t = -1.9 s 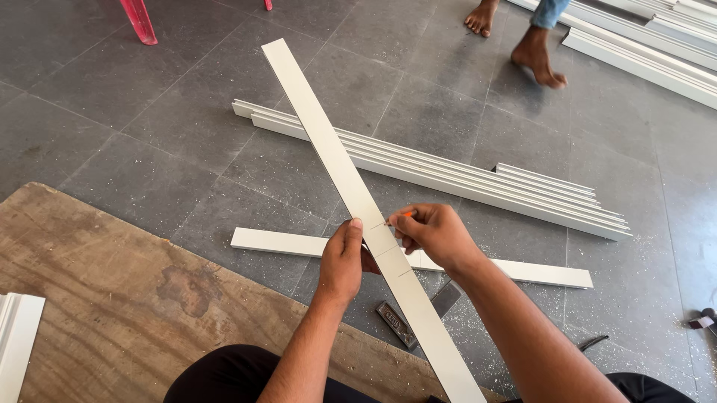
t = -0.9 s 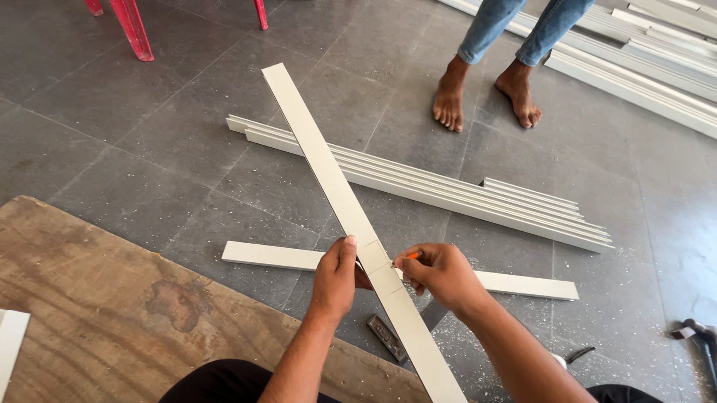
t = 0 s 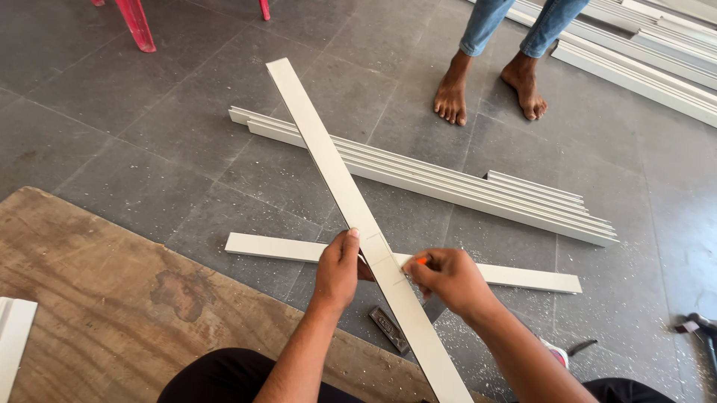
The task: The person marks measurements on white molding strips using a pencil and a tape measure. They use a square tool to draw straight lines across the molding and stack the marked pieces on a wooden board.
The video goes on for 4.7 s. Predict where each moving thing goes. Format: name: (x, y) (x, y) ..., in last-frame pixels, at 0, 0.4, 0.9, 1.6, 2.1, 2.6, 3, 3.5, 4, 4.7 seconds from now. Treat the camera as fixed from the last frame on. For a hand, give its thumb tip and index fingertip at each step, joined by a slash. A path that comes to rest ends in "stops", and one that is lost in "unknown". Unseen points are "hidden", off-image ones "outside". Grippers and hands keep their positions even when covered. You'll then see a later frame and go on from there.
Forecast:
short orange pencil: (419, 261) (422, 268) (420, 268) (391, 233) (386, 232) (384, 233) (385, 235) (383, 235) (382, 236) (389, 247)
left hand: (353, 229)/(366, 234) (352, 229)/(368, 239) (351, 232)/(369, 242) (353, 229)/(372, 240) (354, 228)/(374, 242) (355, 228)/(374, 243) stops
right hand: (409, 268)/(405, 272) (411, 275)/(410, 279) (410, 276)/(409, 279) (397, 229)/(391, 237) (392, 230)/(390, 236) (390, 232)/(389, 233) (390, 234)/(391, 235) (387, 233)/(389, 236) (388, 234)/(388, 235) (397, 246)/(398, 249)

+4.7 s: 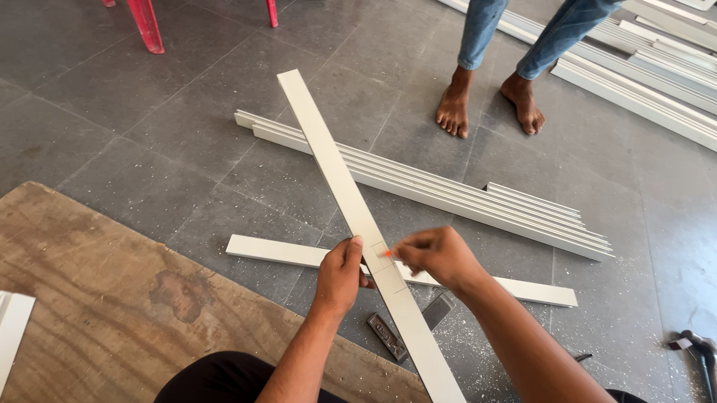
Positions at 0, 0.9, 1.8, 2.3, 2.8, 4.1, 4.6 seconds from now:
white molding strip: (383, 265) (382, 264) (379, 264) (369, 270) (352, 278) stops
short orange pencil: (391, 253) (396, 265) (402, 282) (415, 253) (375, 269) (367, 269) (366, 269)
left hand: (357, 238)/(374, 254) (356, 238)/(373, 248) (354, 239)/(371, 251) (336, 239)/(357, 238) (316, 250)/(342, 241) stops
right hand: (399, 253)/(400, 255) (404, 265)/(403, 267) (410, 282)/(410, 283) (421, 258)/(416, 253) (381, 275)/(375, 265) (373, 275)/(367, 267) (373, 275)/(367, 267)

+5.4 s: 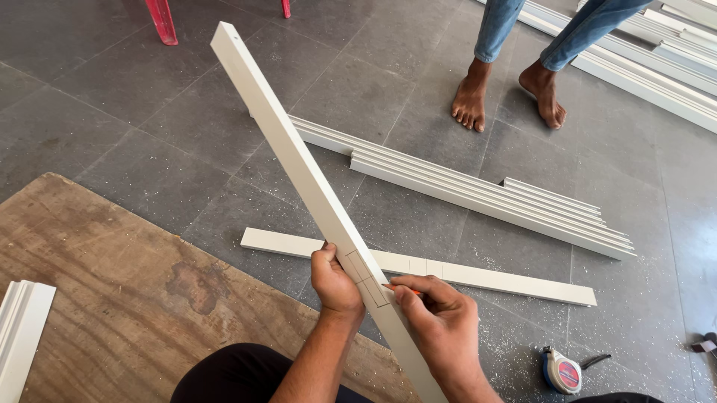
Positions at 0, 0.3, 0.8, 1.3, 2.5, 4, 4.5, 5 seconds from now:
white molding strip: (364, 275) (364, 274) (364, 275) (365, 275) (362, 275) (414, 228) stops
white molding strip: (416, 266) (416, 266) (416, 266) (416, 266) (416, 266) (416, 266) (435, 261) (496, 200)
short orange pencil: (401, 290) (402, 290) (403, 292) (403, 294) (412, 281) hidden hidden outside
left hand: (328, 244)/(349, 239) (328, 244)/(351, 238) (328, 245)/(350, 240) (327, 245)/(349, 241) (323, 247)/(344, 239) (363, 250)/(351, 237) (375, 254)/(367, 238) (475, 253)/(454, 224)
right hand: (403, 293)/(395, 285) (400, 292)/(392, 284) (403, 295)/(394, 286) (401, 297)/(394, 290) (422, 286)/(410, 278) (450, 275)/(452, 244) (461, 277)/(462, 245) (659, 176)/outside

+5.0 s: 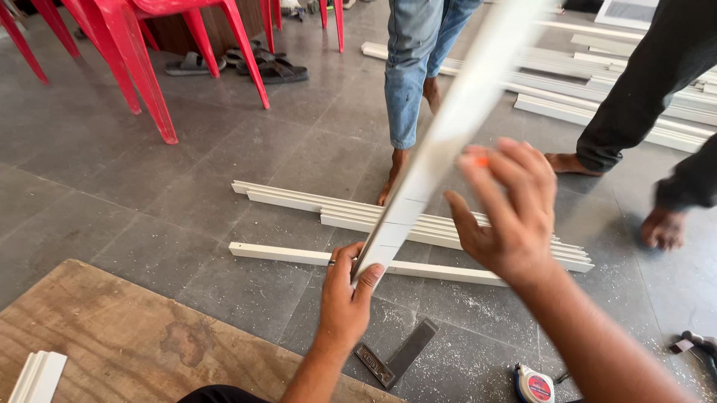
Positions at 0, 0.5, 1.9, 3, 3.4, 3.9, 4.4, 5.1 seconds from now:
white molding strip: (394, 224) (331, 270) (336, 299) stops
short orange pencil: (481, 161) hidden (343, 275) (336, 276) (337, 275) (338, 276) (345, 290) (349, 294)
left hand: (380, 264)/(370, 247) (303, 267)/(312, 261) (300, 251)/(315, 257) (298, 252)/(312, 258) (299, 254)/(312, 259) stops
right hand: (452, 191)/(462, 154) (380, 347)/(385, 331) (346, 274)/(342, 273) (339, 273)/(336, 279) (340, 272)/(337, 279) (341, 273)/(338, 278) (349, 289)/(349, 293) (352, 293)/(352, 298)

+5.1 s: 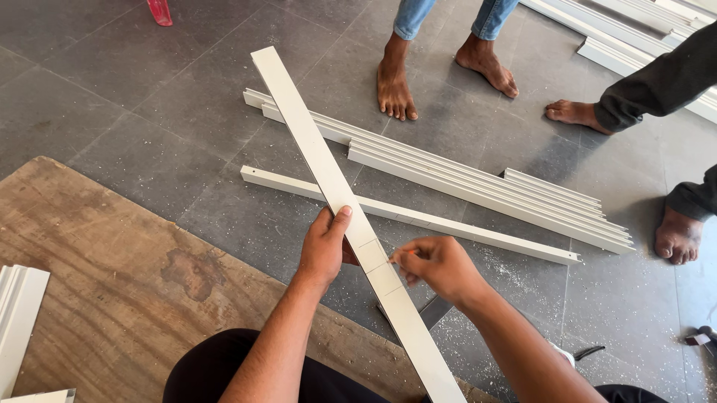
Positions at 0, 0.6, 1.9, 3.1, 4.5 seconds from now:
short orange pencil: (394, 260) (404, 273) (394, 245) (378, 240) (383, 250)
right hand: (400, 260)/(397, 264) (407, 276)/(403, 279) (402, 242)/(398, 248) (384, 236)/(383, 241) (389, 244)/(387, 249)

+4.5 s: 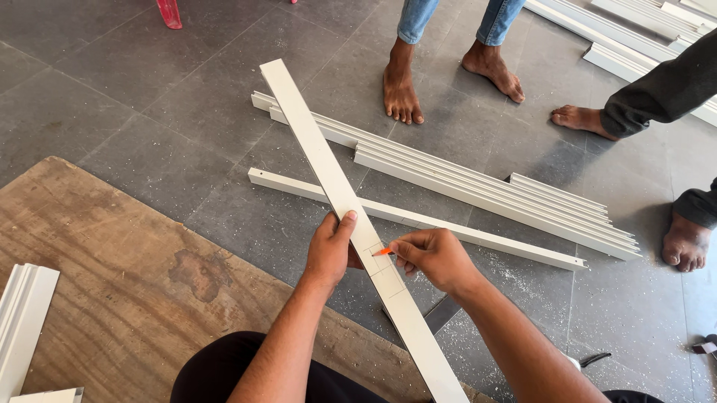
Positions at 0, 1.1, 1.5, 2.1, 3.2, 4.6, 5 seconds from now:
white molding strip: (381, 269) (376, 267) (375, 267) (369, 276) (359, 280) stops
short orange pencil: (385, 252) (395, 276) (397, 281) (392, 249) (379, 267) (396, 296) (396, 295)
left hand: (348, 216)/(357, 223) (345, 212)/(354, 220) (345, 213)/(355, 221) (327, 215)/(342, 212) (314, 221)/(331, 218) stops
right hand: (392, 245)/(390, 250) (405, 274)/(405, 280) (407, 279)/(405, 284) (400, 255)/(399, 246) (376, 270)/(371, 263) (395, 297)/(387, 289) (388, 296)/(384, 291)

